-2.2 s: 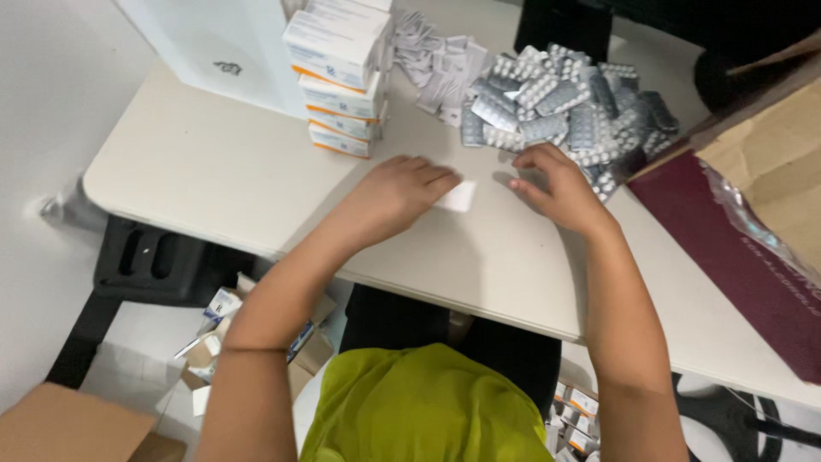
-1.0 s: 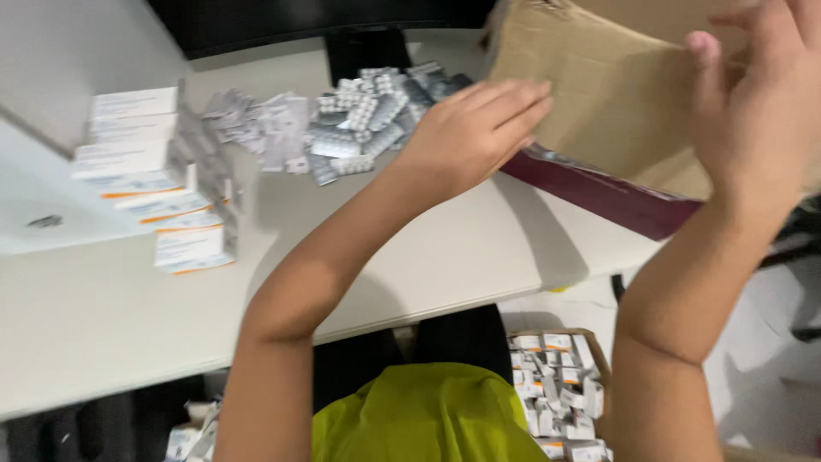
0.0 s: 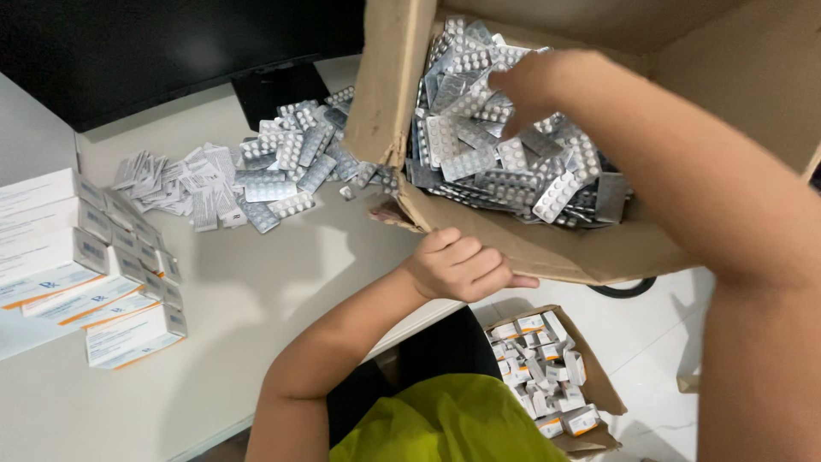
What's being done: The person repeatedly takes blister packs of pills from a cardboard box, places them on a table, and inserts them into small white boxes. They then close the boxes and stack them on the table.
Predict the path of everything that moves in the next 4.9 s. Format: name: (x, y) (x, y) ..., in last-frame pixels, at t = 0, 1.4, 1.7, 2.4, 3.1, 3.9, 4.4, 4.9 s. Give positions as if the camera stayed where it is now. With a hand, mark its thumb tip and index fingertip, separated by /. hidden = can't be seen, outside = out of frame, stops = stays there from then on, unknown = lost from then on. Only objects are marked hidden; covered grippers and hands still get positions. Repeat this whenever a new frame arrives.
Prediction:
large brown and maroon cardboard box: (584, 141) (488, 168) stops
handful of silver blister packs: (520, 109) hidden (306, 82) (342, 167) hidden hidden hidden hidden
open white and orange medicine box: hidden hidden hidden hidden (534, 341) (565, 333) (458, 255) (285, 235)
left hand: (539, 271)/(481, 274) (539, 115)/(505, 35) (247, 87)/(189, 39) (322, 182)/(304, 140) (536, 360)/(547, 331) (551, 370)/(556, 339) (450, 297)/(469, 233) (306, 268)/(269, 216)

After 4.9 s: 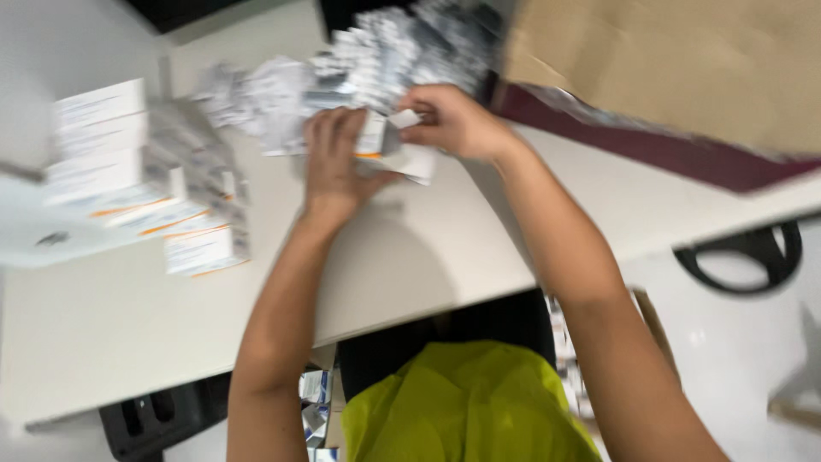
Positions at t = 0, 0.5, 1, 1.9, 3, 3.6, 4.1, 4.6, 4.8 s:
open white and orange medicine box: (378, 137) (391, 157) (369, 147) (236, 107) (290, 164) (290, 164) (290, 164) (304, 161) (295, 156)
folded white paper leaflet: hidden hidden hidden hidden (367, 126) (360, 140) (375, 133) (385, 123) (379, 126)
left hand: (394, 175)/(367, 112) (388, 180)/(387, 137) (385, 188)/(361, 128) (272, 126)/(198, 92) (362, 146)/(326, 105) (371, 147)/(347, 122) (370, 154)/(348, 111) (325, 155)/(309, 126) (332, 144)/(323, 127)
right hand: (404, 138)/(397, 117) (402, 134)/(406, 124) (387, 177)/(386, 159) (275, 139)/(261, 101) (374, 165)/(376, 180) (377, 153)/(368, 136) (385, 141)/(374, 137) (399, 133)/(388, 133) (391, 139)/(382, 139)

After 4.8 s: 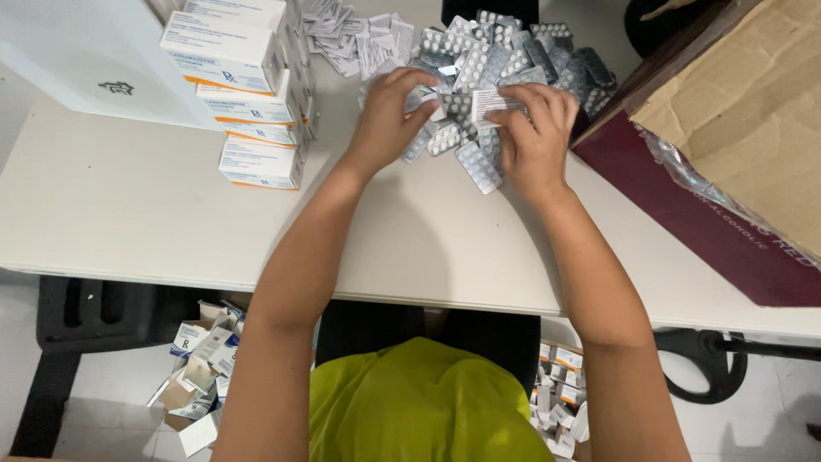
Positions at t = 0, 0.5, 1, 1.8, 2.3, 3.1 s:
open white and orange medicine box: (398, 103) (382, 106) (382, 106) (406, 111) (445, 113) (370, 95)
folded white paper leaflet: (495, 107) (464, 132) (454, 131) (468, 122) (467, 124) hidden
left hand: (435, 106)/(434, 86) (450, 119)/(454, 111) (444, 103)/(434, 85) (433, 127)/(436, 85) (458, 143)/(463, 93) (435, 111)/(412, 61)
right hand: (499, 124)/(493, 120) (474, 144)/(466, 143) (468, 152)/(464, 136) (484, 128)/(489, 112) (482, 128)/(514, 116) (478, 174)/(493, 157)

